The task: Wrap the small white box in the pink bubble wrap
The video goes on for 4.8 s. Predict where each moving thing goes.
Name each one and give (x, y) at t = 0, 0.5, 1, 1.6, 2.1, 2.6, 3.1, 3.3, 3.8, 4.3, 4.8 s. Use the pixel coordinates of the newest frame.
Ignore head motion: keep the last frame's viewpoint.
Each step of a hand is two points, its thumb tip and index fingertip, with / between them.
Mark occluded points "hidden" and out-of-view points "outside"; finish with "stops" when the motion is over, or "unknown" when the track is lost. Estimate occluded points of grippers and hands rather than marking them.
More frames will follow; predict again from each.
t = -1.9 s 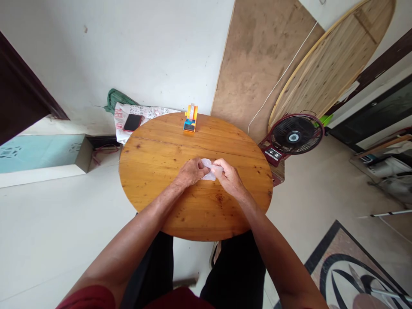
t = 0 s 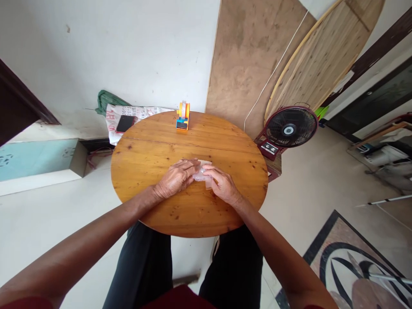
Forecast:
small white box in pink bubble wrap: (202, 172) (202, 172) (202, 169) (202, 162) (203, 164) (203, 167) (204, 168) (205, 168) (202, 165) stops
right hand: (210, 177)/(200, 176) (209, 190)/(201, 175) (208, 181)/(202, 167) (205, 158)/(203, 157) (207, 158)/(204, 159) (209, 159)/(207, 157) (216, 154)/(214, 156) (216, 154)/(214, 157) (210, 159)/(207, 162) (209, 159)/(204, 161) (205, 165)/(201, 166)

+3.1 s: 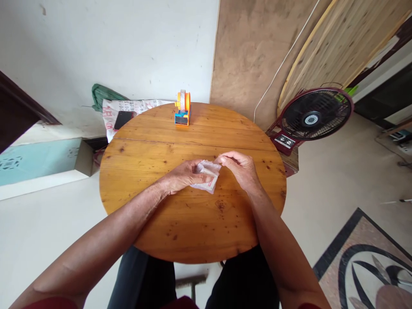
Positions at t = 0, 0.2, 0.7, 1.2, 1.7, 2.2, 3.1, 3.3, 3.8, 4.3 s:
small white box in pink bubble wrap: (207, 176) (207, 176) (204, 173) (203, 173) (201, 173) (197, 169) (200, 165) stops
left hand: (214, 180)/(215, 170) (214, 181)/(215, 171) (212, 173)/(208, 164) (207, 160)/(210, 161) (205, 159)/(205, 163) (202, 154)/(201, 158) (201, 153)/(205, 150) (201, 153)/(205, 153) (205, 160)/(203, 157) (200, 164)/(202, 147)
right hand: (221, 158)/(218, 160) (222, 158)/(219, 161) (214, 165)/(209, 169) (212, 166)/(206, 168) (207, 172)/(202, 172) (204, 173)/(198, 167) (205, 176)/(209, 150) (205, 174)/(209, 152) (204, 176)/(205, 155) (206, 175)/(208, 153)

